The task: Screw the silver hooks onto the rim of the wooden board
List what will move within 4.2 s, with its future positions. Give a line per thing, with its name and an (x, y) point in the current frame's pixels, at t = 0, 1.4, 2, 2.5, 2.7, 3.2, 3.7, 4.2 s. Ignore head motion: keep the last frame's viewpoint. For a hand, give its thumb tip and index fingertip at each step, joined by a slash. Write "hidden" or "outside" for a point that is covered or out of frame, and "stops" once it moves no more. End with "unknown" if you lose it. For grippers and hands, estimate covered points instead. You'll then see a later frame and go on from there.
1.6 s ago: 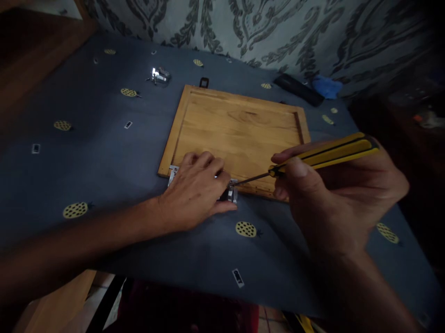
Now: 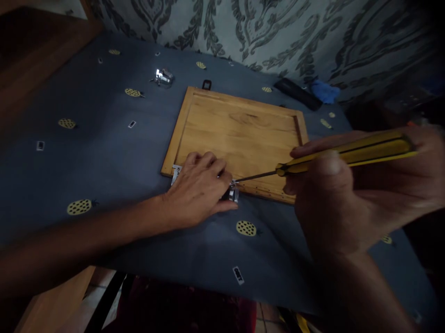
yellow and black screwdriver: (309, 164) (282, 167) (280, 168) (287, 169) (289, 169) (283, 170) (284, 172) (341, 164)
right hand: (301, 153)/(326, 159) (288, 159)/(292, 145) (285, 161)/(292, 144) unknown

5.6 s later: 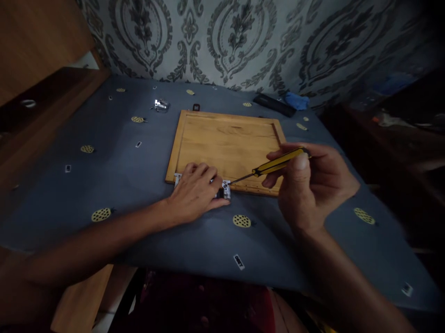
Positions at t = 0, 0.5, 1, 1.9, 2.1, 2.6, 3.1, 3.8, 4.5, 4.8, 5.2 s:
yellow and black screwdriver: (267, 167) (258, 175) (253, 176) (250, 167) (266, 161) (257, 168) (259, 172) (252, 166) (262, 166) (259, 168) (258, 171)
right hand: (291, 156)/(284, 145) (268, 173)/(275, 156) (261, 176)/(260, 157) (250, 160)/(272, 151) (276, 149)/(296, 144) (262, 159)/(287, 151) (259, 167)/(282, 157) (250, 159)/(269, 148) (274, 157)/(278, 148) (270, 162)/(276, 151) (261, 169)/(274, 156)

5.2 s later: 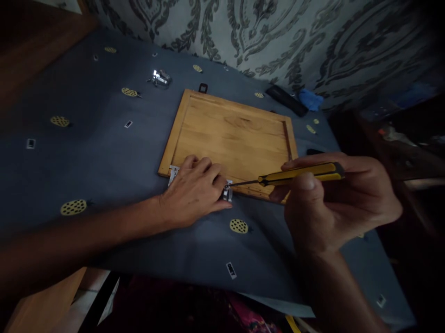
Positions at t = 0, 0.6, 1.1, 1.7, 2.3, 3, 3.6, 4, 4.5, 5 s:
yellow and black screwdriver: (280, 178) (280, 178) (276, 181) (278, 180) (298, 185) (285, 183) (270, 168) (289, 163) (280, 169) (273, 173)
right hand: (283, 176)/(310, 163) (299, 166)/(314, 173) (294, 176)/(293, 170) (297, 176)/(300, 166) (321, 179)/(351, 175) (289, 178)/(319, 174) (270, 164)/(269, 146) (298, 150)/(319, 152) (287, 159)/(305, 163) (270, 165)/(290, 162)

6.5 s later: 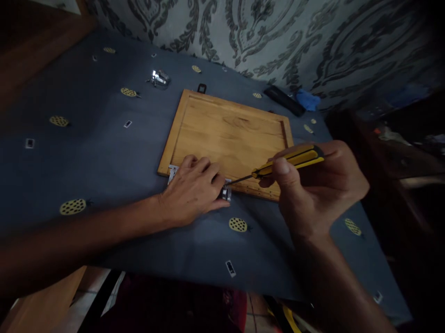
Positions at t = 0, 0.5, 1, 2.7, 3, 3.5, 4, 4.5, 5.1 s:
yellow and black screwdriver: (270, 169) (269, 169) (294, 167) (300, 168) (287, 170) (271, 172) (269, 173) (302, 166) (274, 171)
right hand: (268, 162)/(285, 162) (262, 168)/(269, 164) (313, 154)/(305, 154) (328, 157)/(299, 158) (301, 157)/(288, 161) (268, 164)/(270, 166) (264, 172)/(267, 164) (315, 162)/(306, 151) (275, 162)/(272, 165)

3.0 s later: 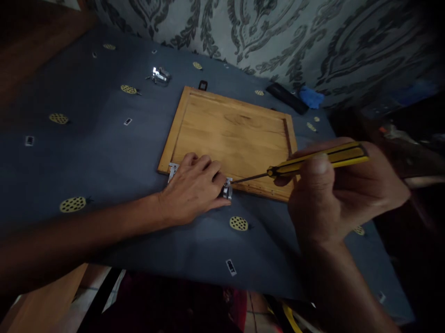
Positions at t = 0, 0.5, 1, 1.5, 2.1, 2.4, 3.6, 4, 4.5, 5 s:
yellow and black screwdriver: (292, 167) (275, 170) (273, 171) (308, 163) (278, 168) (275, 171) (294, 167) (278, 171) (277, 173) (291, 153)
right hand: (307, 154)/(294, 158) (272, 161)/(274, 163) (268, 170)/(271, 161) (323, 158)/(312, 148) (279, 160)/(276, 163) (270, 164)/(275, 165) (301, 152)/(287, 156) (276, 160)/(271, 164) (271, 167)/(268, 164) (301, 142)/(295, 144)

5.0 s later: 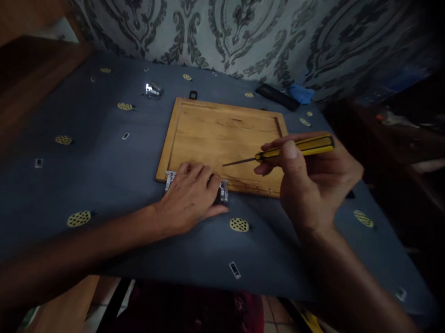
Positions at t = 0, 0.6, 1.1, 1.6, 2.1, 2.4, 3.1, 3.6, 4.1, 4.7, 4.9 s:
yellow and black screwdriver: (274, 154) (254, 152) (257, 159) stops
left hand: (225, 208)/(215, 183) (137, 114)/(141, 112) (128, 120)/(122, 111) (127, 122)/(120, 111) (136, 118)/(130, 109) (140, 107)/(134, 97) (147, 98)/(142, 88) (144, 101)/(141, 91) (149, 94)/(144, 85) (204, 156)/(201, 161) (204, 157)/(198, 160)
right hand: (279, 143)/(274, 145) (254, 143)/(257, 138) (260, 142)/(256, 139) (260, 144)/(253, 143) (267, 142)/(258, 142) (272, 139)/(263, 138) (273, 140)/(264, 138) (278, 139)/(269, 136) (276, 140)/(266, 139) (241, 170)/(221, 164) (236, 171)/(220, 167)

